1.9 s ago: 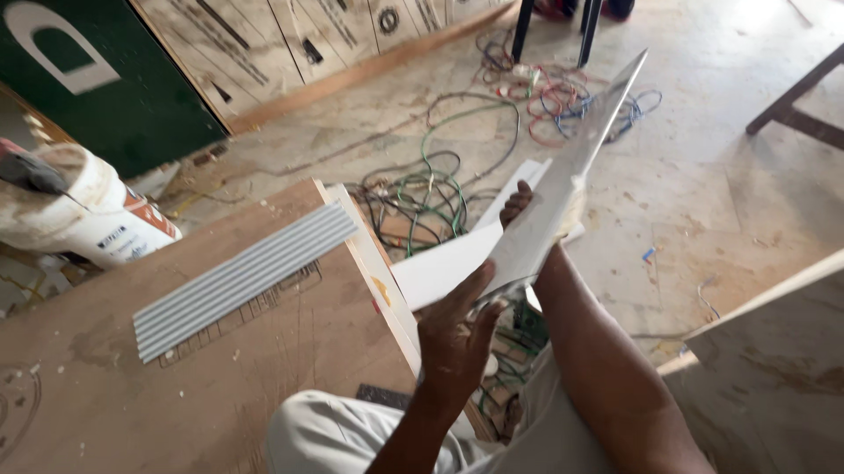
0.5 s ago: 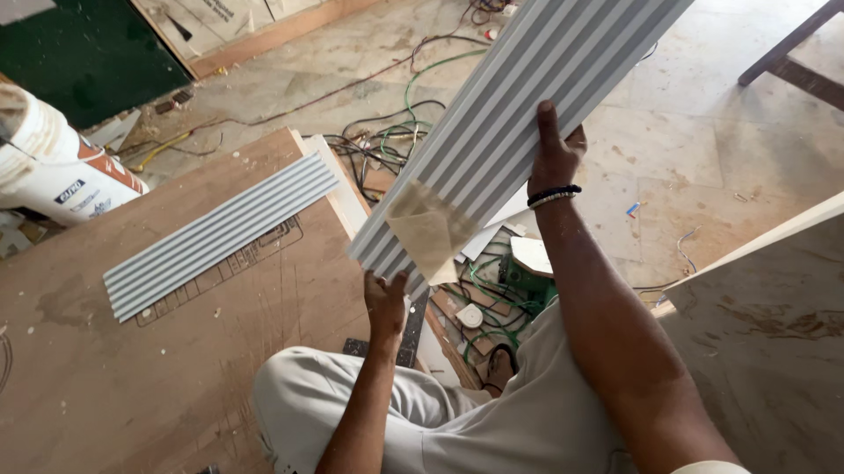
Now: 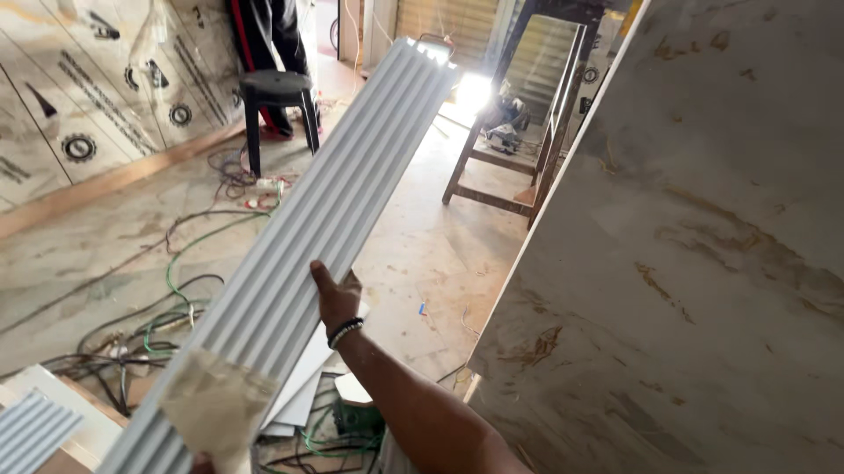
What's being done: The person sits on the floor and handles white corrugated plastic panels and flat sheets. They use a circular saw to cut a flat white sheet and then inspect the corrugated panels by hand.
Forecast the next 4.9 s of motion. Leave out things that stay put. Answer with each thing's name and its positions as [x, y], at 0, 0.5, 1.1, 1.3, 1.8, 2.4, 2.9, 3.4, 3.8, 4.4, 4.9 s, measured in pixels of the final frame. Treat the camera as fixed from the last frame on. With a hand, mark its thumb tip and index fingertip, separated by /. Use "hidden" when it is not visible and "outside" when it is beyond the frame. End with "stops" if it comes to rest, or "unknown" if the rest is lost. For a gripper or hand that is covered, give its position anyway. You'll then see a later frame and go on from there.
long corrugated panel with brown tape: [310, 237] [281, 239] [273, 230] [273, 223] [264, 223] [255, 227] [253, 235] [240, 240] [210, 255] [209, 249] [251, 238]
right hand: [315, 265]/[328, 262] [285, 282]/[295, 286] [271, 287]/[284, 289] [264, 290]/[278, 293] [262, 290]/[277, 293] [264, 290]/[278, 290] [261, 293]/[274, 293] [250, 301]/[263, 301] [237, 311]/[246, 309] [247, 302]/[249, 305] [294, 264]/[282, 271]

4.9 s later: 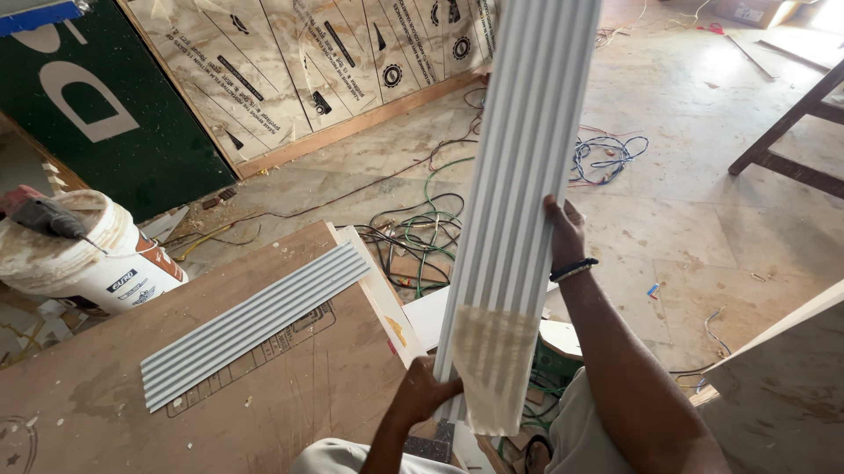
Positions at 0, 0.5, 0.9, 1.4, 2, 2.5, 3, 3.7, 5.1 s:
long corrugated panel with brown tape: [521, 165] [519, 142] [530, 119] [593, 112] [658, 113] [631, 117] [615, 130] [595, 159] hidden
long corrugated panel with flat white back: hidden hidden hidden hidden hidden hidden [425, 84] [474, 146] [371, 325]
left hand: [471, 382]/[455, 375] [484, 320]/[469, 328] [515, 283]/[489, 294] [510, 254]/[507, 260] [479, 230]/[479, 238] [462, 155]/[429, 149] [361, 132]/[373, 148] [433, 210]/[446, 235] [342, 358]/[352, 333]
right hand: [551, 198]/[536, 202] [532, 209]/[524, 211] [544, 201]/[540, 207] [601, 190]/[597, 186] [649, 187]/[646, 184] [631, 187]/[629, 185] [635, 188]/[640, 190] [600, 179]/[625, 167] [453, 286]/[452, 270]

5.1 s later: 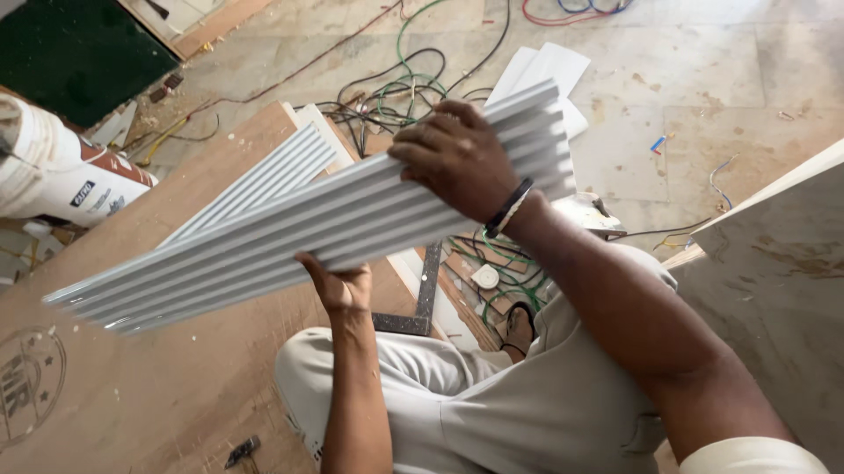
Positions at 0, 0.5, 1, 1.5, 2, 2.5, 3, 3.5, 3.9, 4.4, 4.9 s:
long corrugated panel with flat white back: [316, 221] [290, 231] [217, 285] [198, 309] [206, 301] [211, 307] [224, 291] [223, 276] [216, 278] [199, 305] [203, 311]
left hand: [300, 255]/[309, 228] [278, 259]/[288, 242] [231, 318]/[253, 282] [244, 307]/[255, 278] [263, 298]/[267, 284] [261, 294]/[276, 285] [289, 273]/[304, 291] [369, 247]/[334, 230] [366, 247]/[328, 230] [385, 250]/[345, 225] [398, 259]/[352, 221]
right hand: [397, 170]/[392, 150] [434, 137]/[433, 103] [409, 181]/[416, 165] [423, 182]/[404, 175] [402, 167]/[407, 176] [406, 207]/[406, 200] [406, 210]/[409, 202] [409, 225]/[415, 211] [413, 224]/[418, 214] [414, 230]/[418, 231] [417, 242]/[415, 232]

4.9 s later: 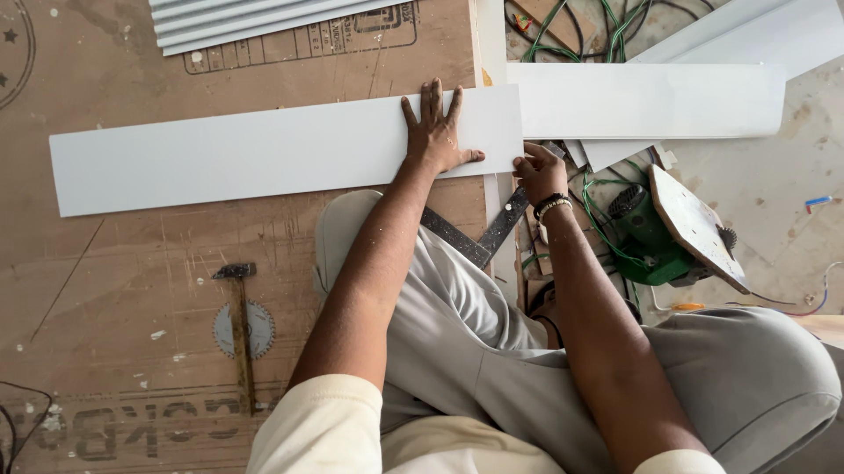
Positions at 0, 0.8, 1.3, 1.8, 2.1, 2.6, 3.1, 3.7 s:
long corrugated panel with flat white back: [290, 150] [297, 165] [359, 185] [359, 185] [359, 185] [375, 133] [378, 99] [354, 95]
black metal try square: [502, 219] [508, 214] [558, 188] [527, 116] [506, 129] [505, 126] [504, 125] [506, 138]
green circular saw with base plate: [670, 234] [670, 234] [670, 234] [670, 234] [670, 234] [670, 234] [670, 234] [685, 222]
left hand: [482, 164]/[457, 86] [478, 160]/[455, 95] [520, 231]/[504, 195] [507, 198]/[494, 181] [500, 211]/[485, 183] [473, 212]/[489, 121] [465, 210]/[489, 124] [468, 211]/[494, 126]
right hand: [515, 159]/[518, 144] [539, 181]/[523, 193] [591, 148]/[574, 163] [535, 165]/[525, 177] [519, 178]/[507, 184] [499, 183]/[492, 191] [608, 245]/[603, 241] [693, 238]/[680, 228]

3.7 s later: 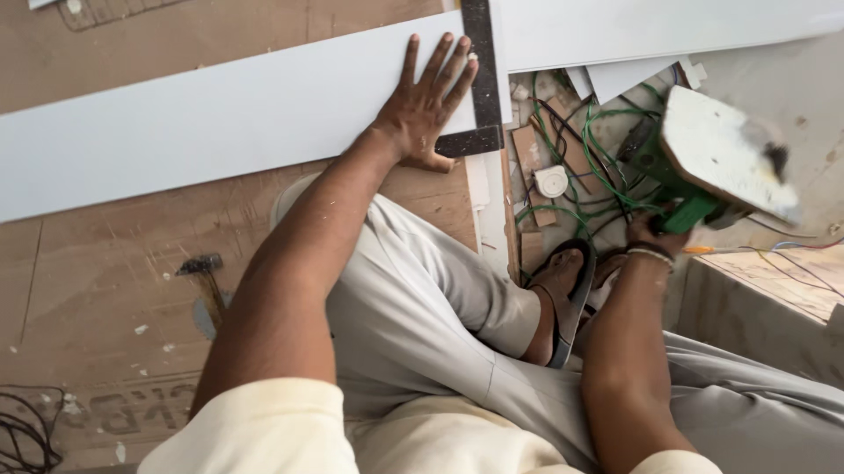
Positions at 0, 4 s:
green circular saw with base plate: [705, 169] [623, 140]
right hand: [712, 187]/[698, 175] [724, 183]/[650, 194]

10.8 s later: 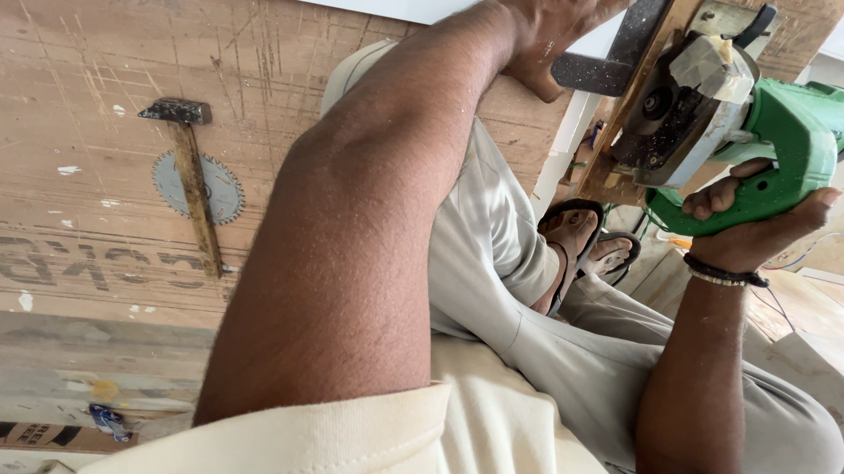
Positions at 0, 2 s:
right hand: [833, 215]/[741, 192] [843, 199]/[744, 181]

